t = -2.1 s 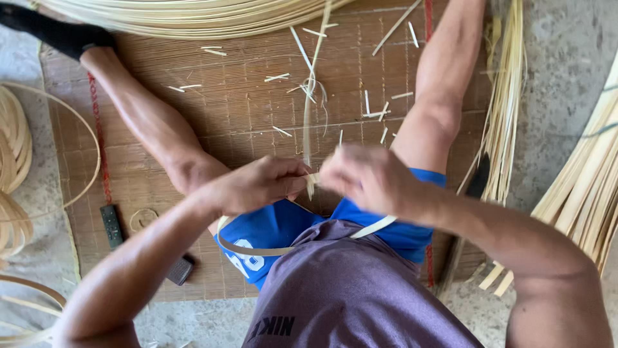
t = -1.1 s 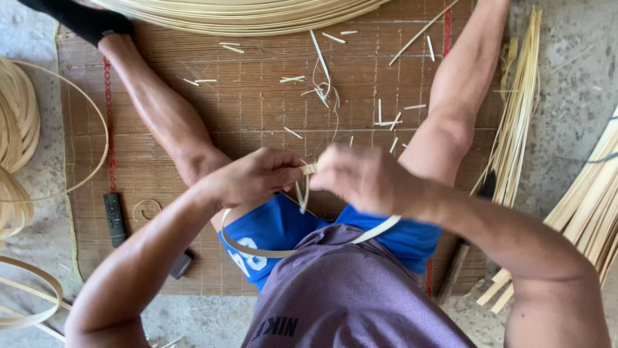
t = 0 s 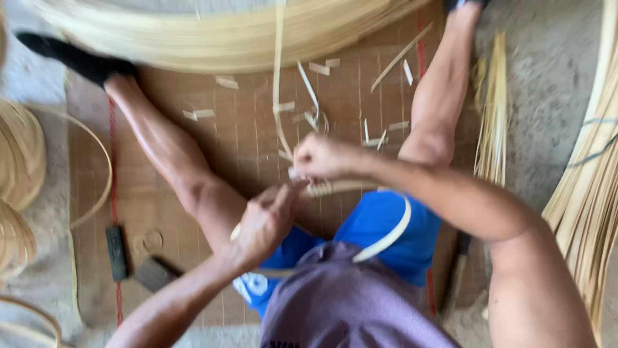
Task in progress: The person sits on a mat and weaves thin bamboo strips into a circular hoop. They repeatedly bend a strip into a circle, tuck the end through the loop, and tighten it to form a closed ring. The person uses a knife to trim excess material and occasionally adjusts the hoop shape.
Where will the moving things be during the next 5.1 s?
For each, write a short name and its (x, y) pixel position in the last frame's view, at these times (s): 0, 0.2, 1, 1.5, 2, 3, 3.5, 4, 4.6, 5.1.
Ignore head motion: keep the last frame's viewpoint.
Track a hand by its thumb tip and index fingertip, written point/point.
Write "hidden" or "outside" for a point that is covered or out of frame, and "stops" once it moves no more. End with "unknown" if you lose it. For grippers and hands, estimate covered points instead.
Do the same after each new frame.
bamboo hoop: (323, 228) (318, 230) (406, 148) (303, 207) (323, 266) (329, 233) (311, 180) (289, 205) (269, 210) (285, 235)
thin bamboo binding strip: (278, 97) (293, 187) (429, 88) (381, 136) (372, 223) (361, 165) (298, 154) (278, 143) (317, 118) (334, 134)
long knife with wooden handle: (462, 246) (462, 246) (462, 246) (462, 246) (462, 246) hidden hidden hidden (492, 279) (379, 219)
left hand: (296, 204)/(300, 187) (295, 198)/(294, 192) (315, 120)/(316, 104) (291, 163)/(292, 155) (296, 196)/(302, 194) (294, 180)/(295, 177) (264, 168)/(269, 166) (255, 165)/(257, 161) (278, 151)/(278, 153) (293, 160)/(294, 160)
right hand: (282, 175)/(296, 179) (292, 179)/(306, 178) (322, 108)/(313, 106) (325, 152)/(326, 153) (311, 195)/(320, 192) (368, 186)/(371, 181) unknown

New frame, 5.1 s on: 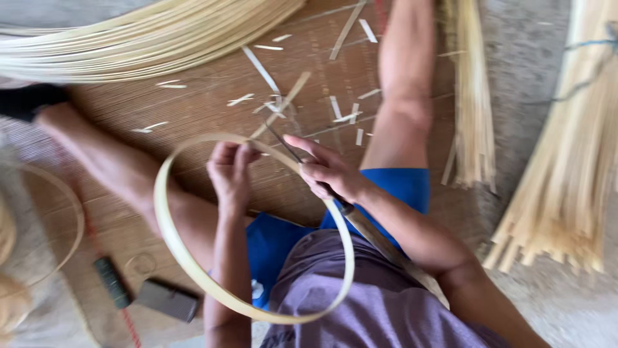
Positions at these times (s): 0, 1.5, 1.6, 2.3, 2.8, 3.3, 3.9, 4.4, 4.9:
bamboo hoop: (255, 228) (284, 141) (274, 141) (250, 80) (302, 114) (209, 72) (260, 64) hidden hidden
thin bamboo binding strip: (282, 106) (294, 73) stops
left hand: (243, 146)/(245, 145) (198, 113)/(195, 111) (193, 103)/(188, 113) (158, 113)/(156, 93) (211, 140)/(198, 110) (120, 135)/(113, 109) (206, 154)/(180, 126) outside (163, 81)/(175, 72)
right hand: (309, 169)/(292, 138) (382, 89)/(375, 57) (358, 89)/(347, 58) (339, 68)/(355, 29) outside (316, 26)/outside (357, 30)/(358, 10) (328, 63)/(321, 60) (330, 77)/(322, 75)

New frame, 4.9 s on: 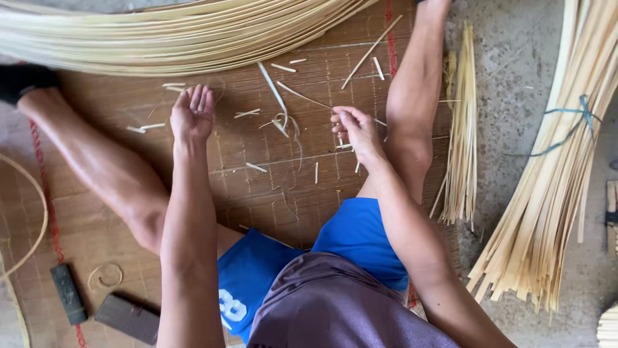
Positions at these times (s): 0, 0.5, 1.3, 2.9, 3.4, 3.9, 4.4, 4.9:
bamboo strip bent into a hoop: hidden hidden (220, 39) (313, 200) (291, 223) (282, 222) (281, 221) (281, 217)
left hand: (178, 92)/(190, 85) (183, 63)/(190, 68) (171, 46)/(185, 50) (64, 144)/(60, 129) (260, 176)/(264, 167) (274, 174)/(276, 171) (283, 171)/(282, 170) (282, 172)/(281, 170)

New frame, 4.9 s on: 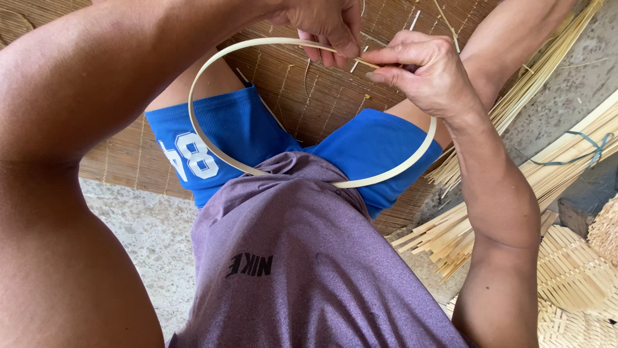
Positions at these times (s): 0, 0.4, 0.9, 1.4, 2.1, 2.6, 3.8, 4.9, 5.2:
thin bamboo binding strip: (446, 21) (446, 21) (446, 21) outside (482, 8) outside outside outside (451, 8)
bamboo strip bent into a hoop: (312, 113) (311, 112) (332, 119) (355, 129) (373, 144) (351, 137) (356, 132) (368, 139) (366, 146)
left hand: (347, 58)/(342, 56) (348, 63)/(344, 62) (357, 76)/(359, 67) (347, 111)/(373, 90) (357, 125)/(387, 105) (341, 108)/(366, 96) (350, 107)/(363, 100) (346, 119)/(385, 99) (346, 128)/(380, 108)
right hand: (376, 72)/(366, 55) (372, 74)/(366, 57) (396, 78)/(395, 65) (445, 31)/(449, 26) (422, 66)/(416, 64) outside (448, 59)/(442, 63) (379, 84)/(381, 88) (397, 89)/(405, 91)

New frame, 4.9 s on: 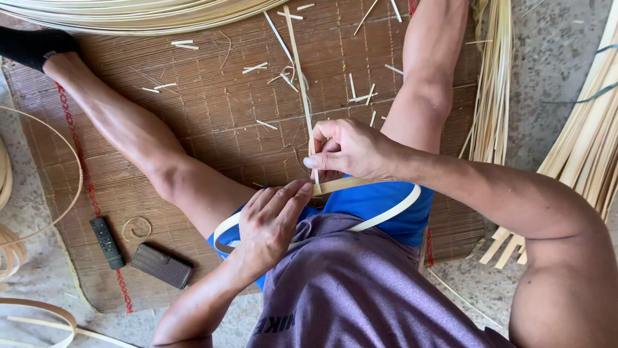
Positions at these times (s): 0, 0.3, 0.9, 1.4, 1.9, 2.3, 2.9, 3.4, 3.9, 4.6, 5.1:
thin bamboo binding strip: (302, 97) (313, 102) (343, 256) (297, 159) (292, 115) (309, 257) (307, 235) (279, 133) (280, 156) (288, 87) (287, 86)
bamboo strip bent into a hoop: (317, 215) (322, 218) (322, 209) (307, 213) (321, 215) (313, 211) (309, 208) (308, 206) (316, 207) (263, 218) (348, 185)
left hand: (295, 207)/(309, 182) (302, 211)/(314, 187) (307, 212)/(314, 192) (307, 190)/(313, 181) (310, 203)/(310, 183) (308, 188)/(315, 183) (305, 185)/(315, 180) (296, 184)/(300, 167) (300, 185)/(287, 180) (284, 98)/(288, 76) (282, 95)/(284, 87)
right hand: (310, 166)/(319, 163) (324, 163)/(333, 159) (323, 218)/(319, 204) (311, 175)/(315, 166) (292, 164)/(301, 166) (327, 213)/(316, 203) (318, 196)/(310, 188) (288, 154)/(298, 152) (278, 163)/(285, 160) (301, 90)/(306, 82) (314, 89)/(314, 83)

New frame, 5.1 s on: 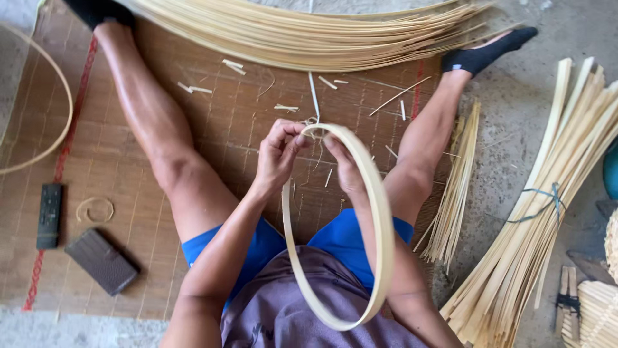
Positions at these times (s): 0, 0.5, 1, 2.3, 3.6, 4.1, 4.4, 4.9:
thin bamboo binding strip: (314, 132) (308, 195) (306, 198) (309, 152) hidden hidden hidden hidden
long knife with wooden handle: hidden hidden hidden (360, 235) (402, 309) stops
bamboo strip bent into a hoop: (338, 226) (332, 280) (309, 279) (280, 250) (328, 165) (302, 170) (332, 118) (350, 153)
left hand: (303, 138)/(306, 133) (312, 210)/(309, 196) (283, 192)/(290, 201) (294, 159)/(296, 155) (278, 111)/(268, 113) (277, 99)/(265, 97) (258, 110)/(258, 93) (268, 123)/(268, 97)
right hand: (327, 142)/(329, 137) (322, 198)/(326, 192) (318, 199)/(315, 196) (338, 181)/(327, 154) (412, 152)/(407, 129) (379, 181)/(381, 158) (401, 147)/(421, 127) (373, 80)/(393, 87)

